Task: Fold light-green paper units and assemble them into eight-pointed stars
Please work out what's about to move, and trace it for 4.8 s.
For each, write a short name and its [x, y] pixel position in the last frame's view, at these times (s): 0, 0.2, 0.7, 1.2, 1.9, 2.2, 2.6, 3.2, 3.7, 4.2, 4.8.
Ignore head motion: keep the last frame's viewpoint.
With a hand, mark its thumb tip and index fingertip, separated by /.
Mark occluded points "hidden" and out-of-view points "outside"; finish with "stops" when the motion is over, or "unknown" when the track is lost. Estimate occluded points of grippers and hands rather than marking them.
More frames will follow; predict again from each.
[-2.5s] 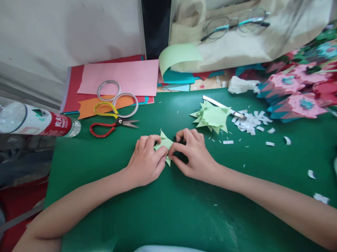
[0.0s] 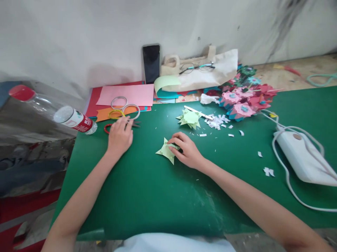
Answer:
scissors with red and yellow handles: [128, 123] [125, 123] [131, 122] [172, 169] [182, 155] [180, 150] [179, 147] [192, 152] [186, 155] [185, 164] [172, 159]
white double-sided tape roll: [131, 112] [131, 112] [131, 112] [131, 112] [134, 121] [152, 139] [151, 140] [162, 155] [158, 154] [156, 151] [148, 141]
left hand: [132, 132]/[135, 121] [125, 127]/[126, 117] [133, 128]/[136, 123] [176, 174]/[181, 164] [134, 129]/[134, 130] [152, 150]/[148, 147] [153, 153]/[151, 146] [162, 173]/[167, 173] [163, 170]/[167, 167] [158, 167]/[168, 157] [149, 159]/[150, 148]
right hand: [170, 146]/[167, 144] [170, 145]/[168, 144] [171, 149]/[169, 143] [169, 172]/[171, 171] [175, 156]/[183, 157] [176, 152]/[183, 149] [174, 150]/[183, 146] [172, 163]/[174, 154] [168, 162]/[172, 159] [168, 163]/[171, 165] [192, 172]/[180, 181]

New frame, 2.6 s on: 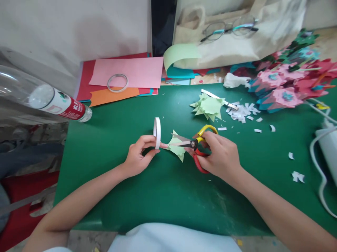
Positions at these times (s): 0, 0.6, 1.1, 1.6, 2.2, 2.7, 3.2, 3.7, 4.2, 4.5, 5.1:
scissors with red and yellow handles: [194, 145] [217, 159] [206, 159] [203, 171] [189, 167] [181, 173] [179, 167] [180, 164] [197, 149] [195, 128] [194, 128]
white double-sided tape roll: [157, 133] [172, 155] [167, 152] [164, 149] [156, 139] [163, 149] [162, 145] [159, 142] [132, 118] [123, 114] [126, 114]
small white tape piece: hidden hidden hidden hidden hidden hidden hidden [159, 153] [145, 128] [135, 117] [161, 142]
left hand: [159, 150]/[158, 141] [170, 173]/[175, 174] [170, 170]/[176, 167] [165, 166]/[179, 158] [155, 158]/[158, 148] [158, 166]/[165, 167] [155, 164]/[159, 161] [157, 159]/[160, 161] [142, 133]/[145, 134] [135, 120]/[136, 121] [158, 145]/[158, 147]
right hand: [185, 147]/[198, 143] [185, 167]/[187, 155] [179, 164]/[184, 160] [179, 164]/[181, 166] [220, 192]/[193, 189] [201, 170]/[192, 200] [191, 162]/[195, 191] [198, 158]/[197, 187] [193, 167]/[200, 163] [198, 137]/[203, 130] [177, 151]/[187, 137]

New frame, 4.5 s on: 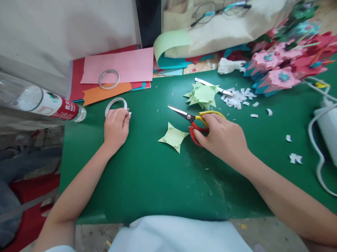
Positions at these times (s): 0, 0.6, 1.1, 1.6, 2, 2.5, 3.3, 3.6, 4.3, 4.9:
light-green folded paper unit: [174, 137] [174, 136] [177, 140] [172, 152] [171, 151] [175, 151] [174, 144] [172, 146] stops
small white tape piece: [130, 113] [156, 135] [153, 136] [162, 149] [169, 155] [184, 153] [178, 143] [175, 145] [167, 150] [167, 148]
left hand: [129, 115]/[131, 116] [153, 138]/[153, 140] [151, 135]/[146, 135] [161, 146]/[159, 147] [166, 155]/[167, 155] [161, 156]/[166, 142] [165, 154]/[164, 141] [168, 156]/[170, 151] [170, 156]/[166, 147] [169, 155]/[165, 146]
right hand: [194, 127]/[198, 120] [173, 142]/[183, 128] [183, 140]/[187, 143] [173, 162]/[175, 153] [172, 154]/[172, 157] [185, 149]/[187, 154] [180, 145]/[181, 146] [177, 146]/[179, 147] [170, 148]/[169, 150] [169, 147]/[169, 149]

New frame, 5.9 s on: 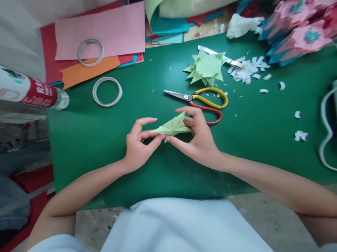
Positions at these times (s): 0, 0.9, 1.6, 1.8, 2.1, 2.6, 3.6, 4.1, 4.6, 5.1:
light-green folded paper unit: [173, 127] [176, 133] [169, 132] [167, 134] stops
scissors with red and yellow handles: [189, 98] [189, 98] [188, 98] [188, 98] [188, 99] [197, 112] [180, 125] [178, 127] [181, 120] [183, 101]
white double-sided tape roll: [107, 92] [107, 92] [107, 92] [107, 92] [108, 91] [137, 109] [147, 120] [151, 120] [150, 121] [125, 107]
small white tape piece: hidden hidden hidden hidden hidden hidden hidden hidden [154, 136] [141, 112]
left hand: [164, 136]/[155, 122] [164, 136]/[156, 127] [156, 131]/[151, 137] [147, 125]/[144, 128] [114, 106]/[113, 103] [147, 125]/[134, 99] [151, 143]/[154, 130] [151, 140]/[154, 145] [152, 141]/[154, 145] [139, 119]/[143, 119]
right hand: [168, 134]/[175, 113] [165, 137]/[168, 123] [198, 112]/[198, 95] [205, 111]/[202, 97] [199, 109]/[204, 102] [187, 122]/[209, 112] [179, 128]/[192, 113] [177, 129]/[192, 117] [186, 117]/[205, 120] [188, 111]/[194, 100]

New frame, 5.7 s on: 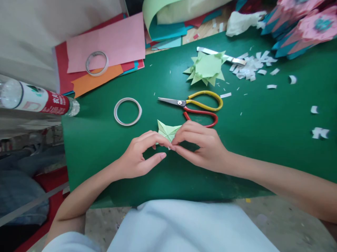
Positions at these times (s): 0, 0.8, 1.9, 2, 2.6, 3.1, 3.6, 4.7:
light-green folded paper unit: [168, 132] [170, 134] [171, 134] [170, 134] [171, 136] [169, 136] [167, 139] [164, 136]
small white tape piece: [170, 148] [170, 136] [166, 139] [166, 139] hidden hidden hidden [160, 136]
left hand: [165, 154]/[175, 149] [164, 142]/[165, 133] [167, 143]/[165, 137] [166, 143]/[165, 138] [165, 143]/[154, 138] [165, 139]/[153, 132] [165, 136]/[152, 132] [139, 119]/[136, 120]
right hand: [173, 144]/[173, 148] [172, 136]/[174, 139] [170, 137]/[169, 140] [170, 138]/[169, 140] [170, 141]/[180, 147] [173, 134]/[176, 120] [172, 137]/[175, 125] [188, 118]/[185, 110]

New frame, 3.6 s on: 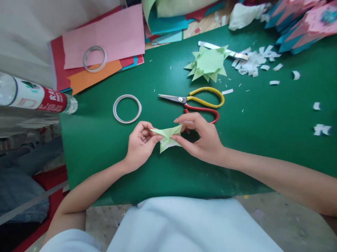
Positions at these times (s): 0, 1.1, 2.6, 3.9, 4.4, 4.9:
scissors with red and yellow handles: [183, 100] [183, 100] [184, 126] [172, 145] [171, 145] [168, 145]
white double-sided tape roll: [127, 109] [128, 107] [136, 114] [151, 118] [149, 117] [148, 114]
small white tape piece: [172, 144] [172, 137] hidden hidden hidden hidden
left hand: [166, 134]/[152, 130] [138, 117]/[136, 117] [149, 133]/[144, 124] [150, 139]/[148, 145] [152, 139]/[145, 147] [149, 137]/[141, 147]
right hand: [172, 135]/[176, 122] [189, 115]/[185, 107] [197, 127]/[191, 152] [185, 148]/[182, 165] [180, 145]/[181, 165] [176, 149]/[190, 164]

